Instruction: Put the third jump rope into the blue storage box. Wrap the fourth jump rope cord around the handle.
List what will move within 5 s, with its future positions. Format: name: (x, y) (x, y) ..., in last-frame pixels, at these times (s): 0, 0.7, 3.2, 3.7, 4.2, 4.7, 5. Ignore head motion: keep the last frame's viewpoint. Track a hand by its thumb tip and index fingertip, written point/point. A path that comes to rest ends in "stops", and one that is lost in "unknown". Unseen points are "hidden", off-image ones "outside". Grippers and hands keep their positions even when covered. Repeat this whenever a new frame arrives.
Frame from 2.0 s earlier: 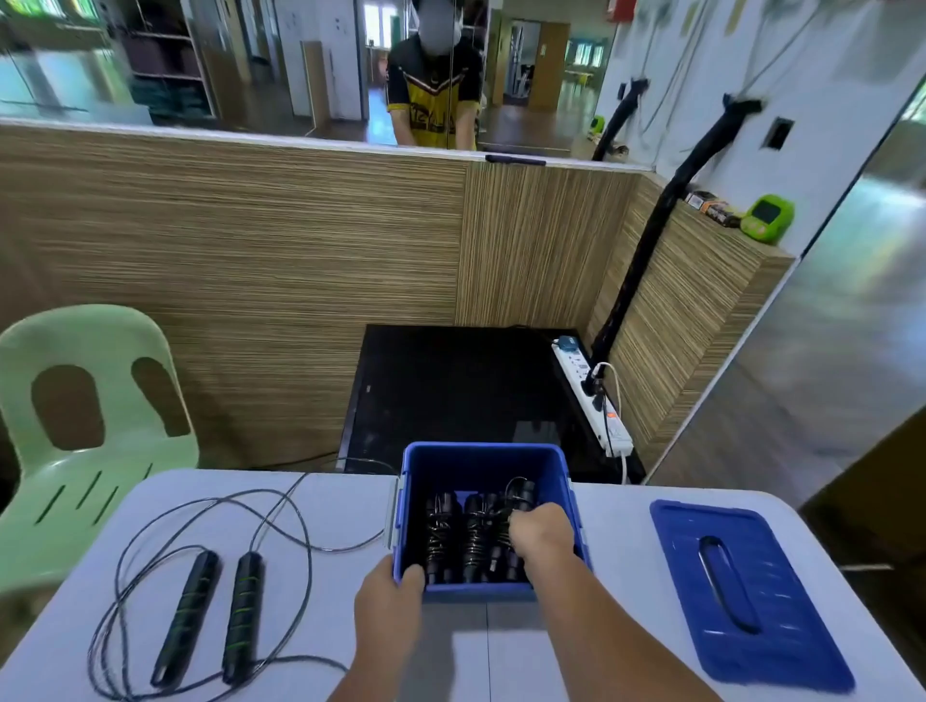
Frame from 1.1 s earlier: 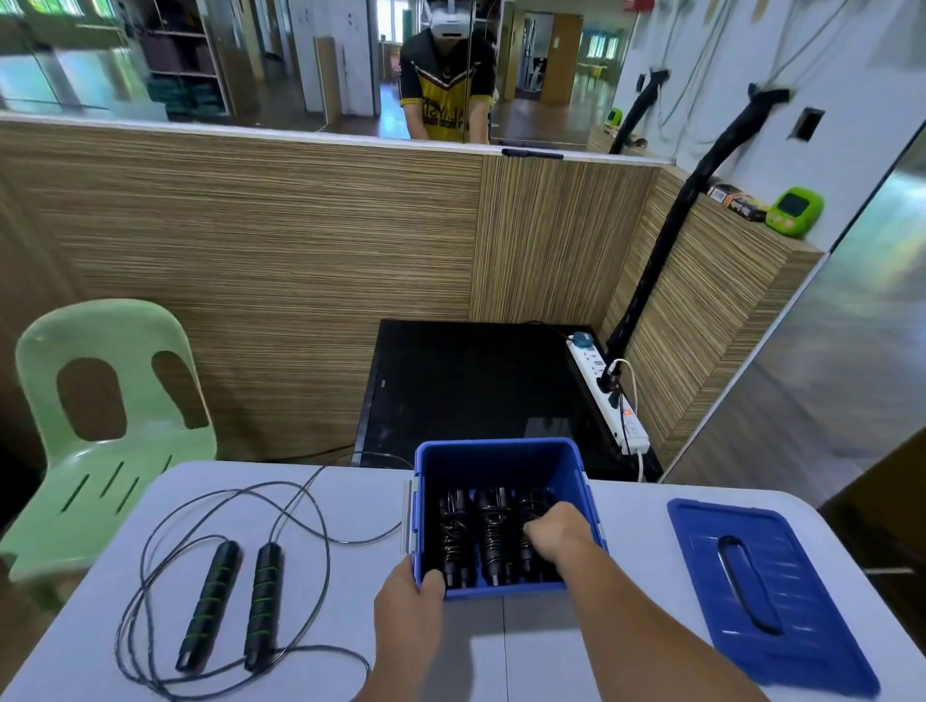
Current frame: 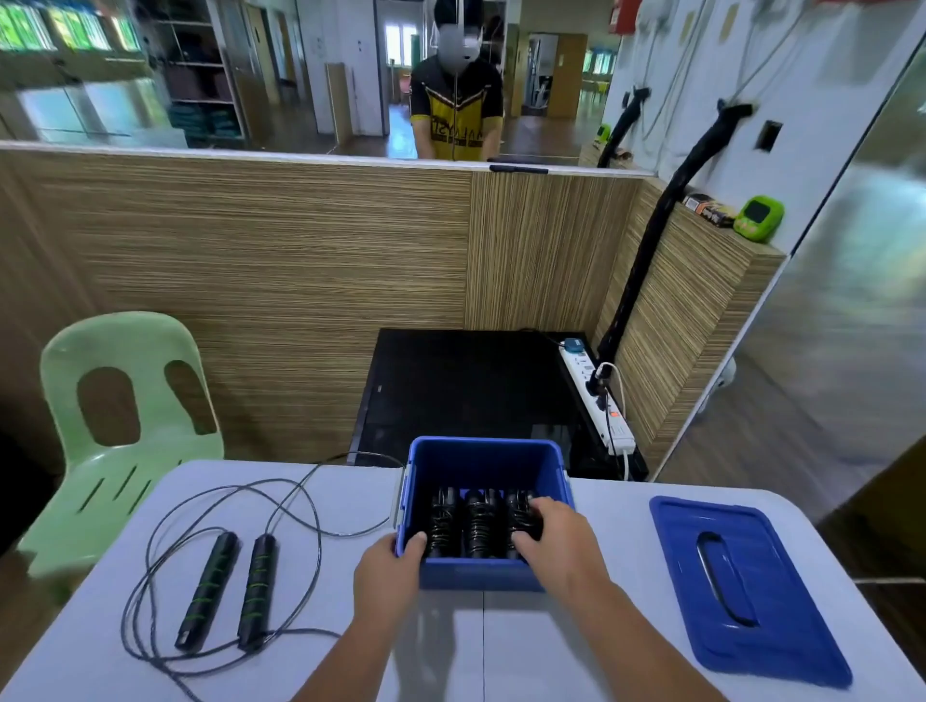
jump rope with green-striped black handles: (233, 591) (233, 591) (417, 612) (525, 696) (635, 613) outside outside
left hand: (416, 535)/(418, 562) (322, 608)/(306, 589) outside/(465, 701) (405, 696)/(497, 668) outside outside outside
right hand: (520, 531)/(532, 498) (403, 597)/(402, 586) (381, 647)/(414, 607) outside/(507, 617) (604, 692)/(558, 578) outside/(800, 678) unknown

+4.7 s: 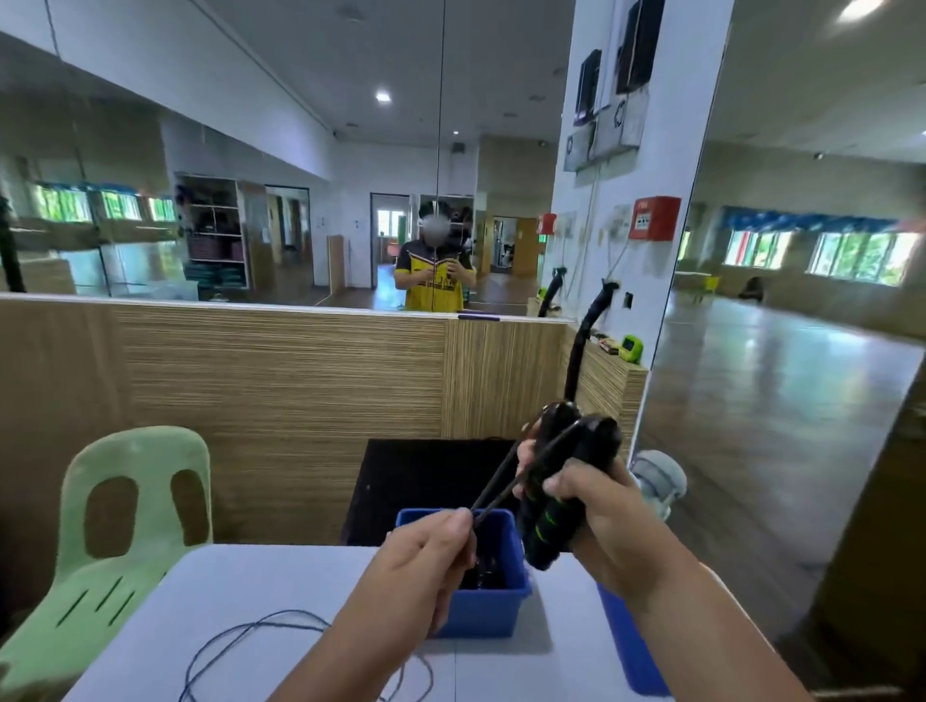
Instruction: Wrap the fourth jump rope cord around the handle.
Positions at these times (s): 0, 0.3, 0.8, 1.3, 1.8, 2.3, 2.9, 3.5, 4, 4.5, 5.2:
jump rope with green-striped black handles: (561, 482) (569, 486) (559, 491) (540, 536) (546, 560) (563, 514) (562, 495) (557, 491) (544, 498) (526, 499) (496, 483)
left hand: (464, 507)/(470, 572) (490, 531)/(492, 585) (520, 556)/(545, 596) (493, 524)/(476, 552) (499, 481)/(471, 504) (516, 502)/(522, 564) (525, 543)/(483, 520) (526, 506)/(545, 496) (529, 505)/(514, 489) (507, 507)/(491, 478) (482, 483)/(459, 460)
right hand: (546, 493)/(518, 442) (575, 465)/(548, 416) (584, 433)/(563, 427) (568, 462)/(532, 464) (556, 498)/(536, 508) (574, 471)/(554, 481) (595, 452)/(568, 454) (588, 452)/(562, 453) (590, 464)/(555, 452) (572, 461)/(519, 455) (448, 540)/(454, 544)

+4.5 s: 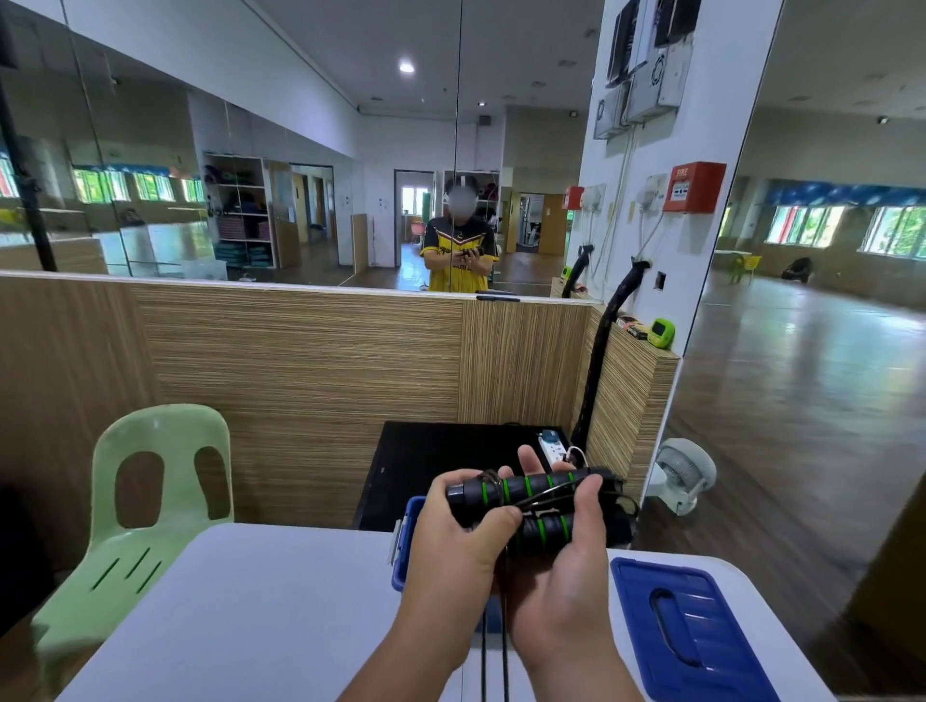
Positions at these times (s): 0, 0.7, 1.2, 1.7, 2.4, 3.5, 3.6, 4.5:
jump rope with green-striped black handles: (532, 510) (500, 489) (496, 509) (498, 528) (513, 571) (466, 513) (472, 512) (499, 541)
left hand: (513, 515)/(495, 481) (485, 487)/(459, 461) (456, 461)/(451, 474) (435, 465)/(455, 498) (466, 496)/(472, 541) (418, 463)/(430, 494) (417, 455)/(429, 487) (453, 474)/(451, 510)
right hand: (588, 469)/(529, 455) (442, 552)/(452, 553) (438, 627)/(442, 675) (448, 640)/(462, 695) (502, 539)/(524, 536) (473, 537)/(458, 565) (458, 560)/(440, 600) (487, 510)/(506, 516)

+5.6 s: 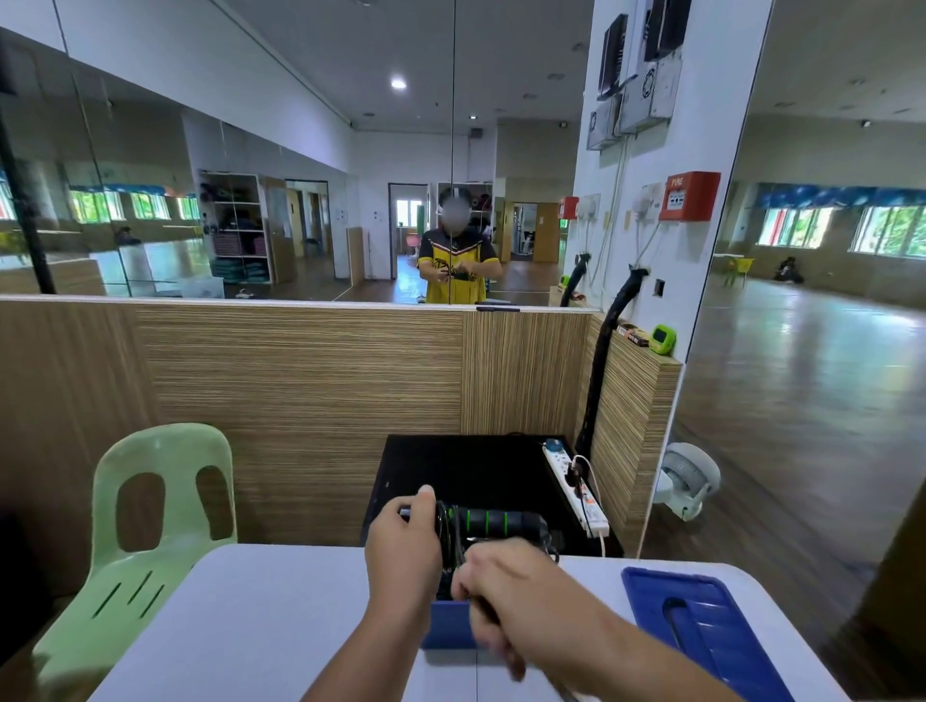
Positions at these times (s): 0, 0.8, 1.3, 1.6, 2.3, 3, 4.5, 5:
jump rope with green-striped black handles: (475, 531) (488, 534) (484, 539) (490, 532) (445, 504) (476, 493) (465, 509) (470, 509)
left hand: (424, 487)/(433, 527) (436, 480)/(436, 513) (439, 469)/(445, 503) (440, 468)/(447, 501) (407, 458)/(420, 487) (419, 455)/(432, 487) (410, 472)/(408, 506) (419, 473)/(423, 490)
right hand: (464, 578)/(461, 611) (494, 546)/(509, 578) (485, 475)/(508, 490) (488, 467)/(501, 479) (464, 504)/(444, 533) (460, 550)/(454, 590) (456, 556)/(446, 597) (466, 561)/(482, 602)

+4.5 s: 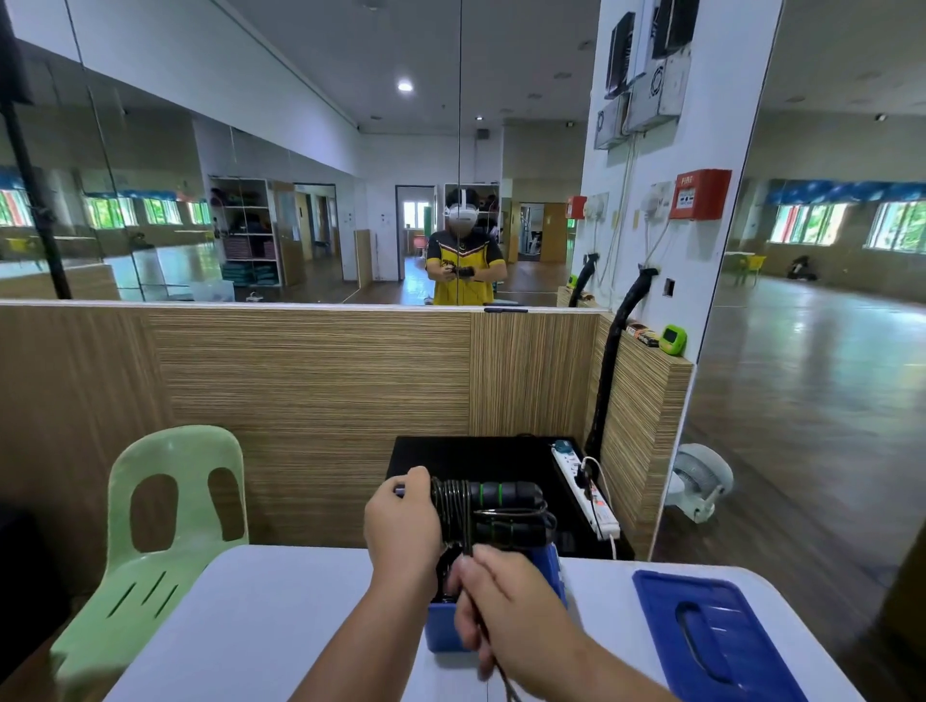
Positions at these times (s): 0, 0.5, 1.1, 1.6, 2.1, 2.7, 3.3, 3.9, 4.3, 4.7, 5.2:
jump rope with green-striped black handles: (475, 512) (480, 512) (492, 551) (465, 524) (482, 525) (502, 544) (472, 528) (490, 544) (495, 551) (494, 542) (486, 528)
left hand: (420, 474)/(417, 509) (428, 476)/(432, 493) (443, 493)/(442, 529) (413, 494)/(419, 522) (424, 494)/(426, 512) (444, 496)/(444, 523) (416, 500)/(427, 525) (502, 598)/(516, 528) (493, 608)/(521, 534) (483, 600)/(519, 547) (479, 572)/(514, 497)
right hand: (467, 560)/(457, 601) (476, 564)/(493, 606) (501, 481)/(521, 499) (478, 549)/(466, 583) (481, 583)/(476, 617) (529, 500)/(546, 506) (495, 477)/(499, 497) (510, 485)/(514, 505) (515, 492)/(521, 513) (504, 492)/(516, 508) (511, 549)/(517, 587)

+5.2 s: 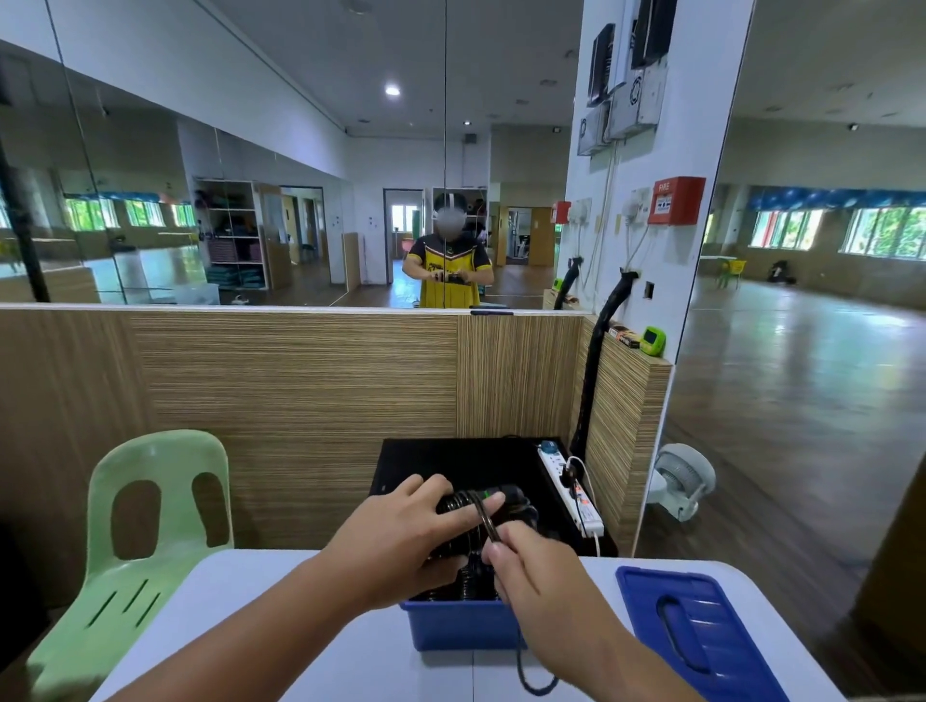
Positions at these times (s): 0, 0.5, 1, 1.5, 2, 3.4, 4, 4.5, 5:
jump rope with green-striped black handles: (467, 522) (479, 504) (451, 486) (467, 498) (506, 545) (493, 592) (476, 566) (471, 558) (474, 548)
left hand: (461, 566)/(495, 492) (476, 542)/(500, 465) (447, 521)/(471, 451) (463, 534)/(485, 463) (488, 593)/(530, 511) (460, 658)/(489, 619) (453, 622)/(490, 569) (476, 612)/(469, 547) (504, 566)/(473, 486)
right hand: (491, 542)/(497, 578) (514, 571)/(502, 596) (496, 608)/(489, 644) (509, 608)/(504, 642) (510, 508)/(500, 512) (508, 554)/(520, 546) (492, 529)/(499, 550) (485, 511)/(493, 517) (494, 543)/(493, 547)

